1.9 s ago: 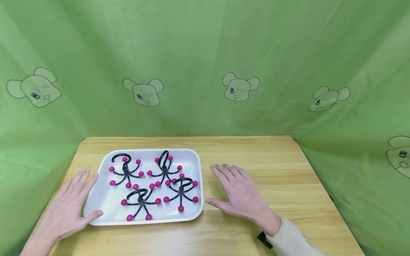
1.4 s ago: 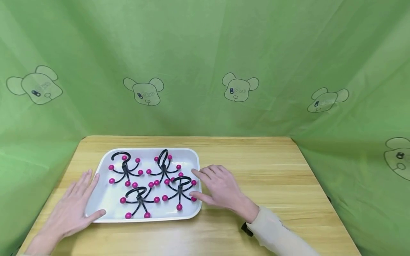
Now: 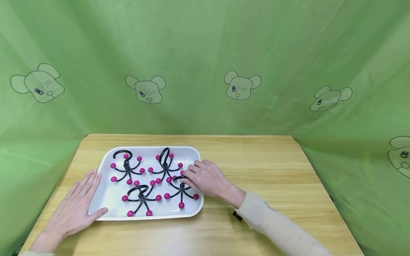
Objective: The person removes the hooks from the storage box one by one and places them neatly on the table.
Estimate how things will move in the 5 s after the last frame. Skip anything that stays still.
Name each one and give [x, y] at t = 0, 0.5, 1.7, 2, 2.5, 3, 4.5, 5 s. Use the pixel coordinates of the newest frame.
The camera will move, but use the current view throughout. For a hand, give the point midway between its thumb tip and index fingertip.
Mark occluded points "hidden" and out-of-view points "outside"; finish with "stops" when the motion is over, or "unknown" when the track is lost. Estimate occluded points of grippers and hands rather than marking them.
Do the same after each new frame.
black hook with pink ball tips: [182, 188] [182, 188] [198, 171] [209, 167] [219, 163] [221, 161] [222, 158] [222, 158]
right hand: [194, 178] [194, 177] [212, 158] [222, 155] [232, 150] [233, 149] [233, 146] [224, 144]

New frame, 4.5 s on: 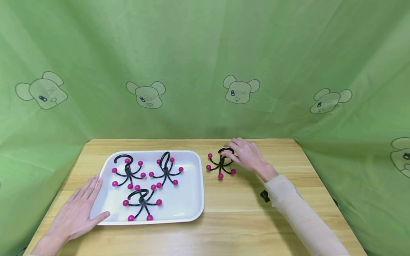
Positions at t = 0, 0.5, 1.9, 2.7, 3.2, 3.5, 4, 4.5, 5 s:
black hook with pink ball tips: [166, 171] [166, 171] [166, 171] [166, 171] [166, 170] [166, 170] [167, 171] [171, 173] [176, 171]
right hand: [233, 149] [224, 147] [181, 156] [174, 156] [174, 159] [174, 159] [176, 159] [179, 163] [187, 161]

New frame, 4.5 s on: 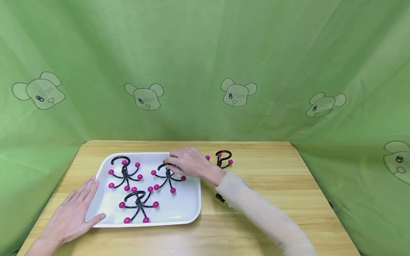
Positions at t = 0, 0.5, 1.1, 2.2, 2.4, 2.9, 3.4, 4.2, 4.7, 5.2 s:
black hook with pink ball tips: [168, 174] [173, 173] [187, 173] [230, 178] [237, 177] [249, 174] [254, 169] stops
right hand: [177, 164] [184, 162] [202, 162] [250, 166] [256, 167] [268, 163] [272, 158] [269, 154] stops

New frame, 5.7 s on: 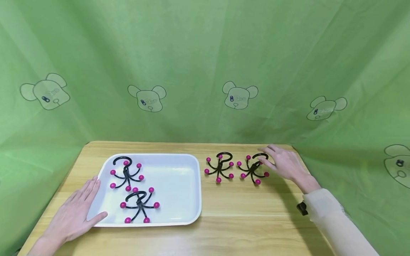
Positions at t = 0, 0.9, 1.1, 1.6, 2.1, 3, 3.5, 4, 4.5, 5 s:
right hand: [268, 153] [248, 156] [239, 159] [215, 162] [184, 173] [153, 192] [145, 197] stops

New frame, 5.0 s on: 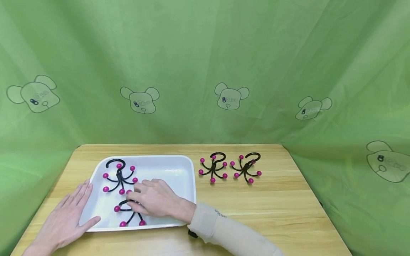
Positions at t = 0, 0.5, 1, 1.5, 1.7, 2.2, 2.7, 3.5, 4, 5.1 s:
black hook with pink ball tips: [135, 207] [137, 206] [140, 203] [145, 196] [150, 193] [161, 190] [175, 188] [198, 189] [210, 190] [218, 200]
right hand: [139, 199] [142, 197] [146, 194] [153, 186] [158, 184] [171, 181] [187, 178] [212, 177] [225, 178] [231, 187]

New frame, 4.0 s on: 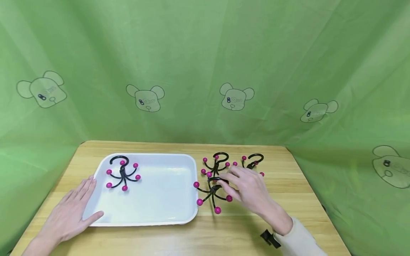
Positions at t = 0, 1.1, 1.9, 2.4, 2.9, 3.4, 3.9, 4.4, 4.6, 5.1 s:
black hook with pink ball tips: [213, 190] [221, 200] stops
right hand: [228, 178] [234, 187] [234, 189] [234, 187] [231, 183] [211, 180] [180, 183] [156, 179] [150, 175] [141, 163]

